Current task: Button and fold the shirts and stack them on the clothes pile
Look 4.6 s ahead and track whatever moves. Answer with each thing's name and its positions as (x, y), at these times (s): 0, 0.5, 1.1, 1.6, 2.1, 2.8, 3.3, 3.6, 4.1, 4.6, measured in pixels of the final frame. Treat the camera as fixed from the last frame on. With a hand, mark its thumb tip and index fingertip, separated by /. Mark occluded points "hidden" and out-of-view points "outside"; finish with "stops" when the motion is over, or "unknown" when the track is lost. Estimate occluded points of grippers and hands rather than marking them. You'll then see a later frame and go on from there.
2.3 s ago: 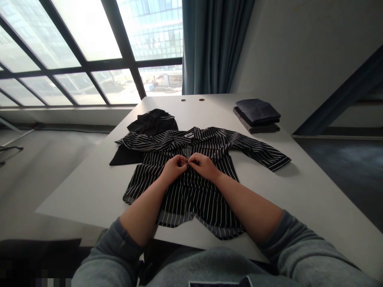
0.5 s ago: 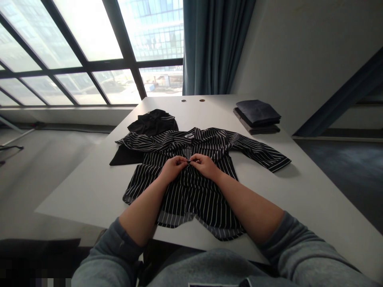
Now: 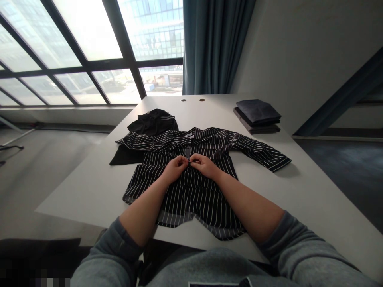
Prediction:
left hand: (189, 164)/(188, 163) (187, 166)/(186, 162) (181, 170)/(180, 170) (184, 160)/(185, 156) (183, 159)/(183, 159) (179, 156)/(180, 157) (188, 160)/(186, 161) stops
right hand: (191, 164)/(190, 164) (191, 163)/(191, 163) (196, 161)/(192, 159) (197, 161)/(192, 155) (196, 161)/(193, 158) (190, 157)/(188, 160) (189, 160)/(188, 162) (190, 159)/(190, 161) (190, 160)/(187, 161) (191, 160)/(187, 160)

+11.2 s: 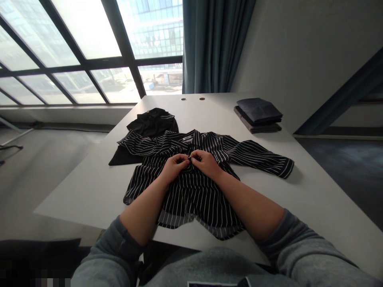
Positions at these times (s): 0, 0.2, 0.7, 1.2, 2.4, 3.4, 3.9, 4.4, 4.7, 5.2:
left hand: (189, 161)/(188, 161) (189, 162)/(188, 161) (187, 166)/(184, 169) (184, 163)/(184, 160) (183, 160)/(186, 159) (188, 160)/(188, 162) (188, 161)/(189, 160) (188, 162)/(188, 163) stops
right hand: (193, 159)/(190, 159) (193, 158)/(191, 158) (200, 169)/(199, 169) (195, 163)/(187, 160) (199, 154)/(194, 155) (193, 161)/(190, 163) (195, 157)/(191, 158) (193, 159)/(190, 160) stops

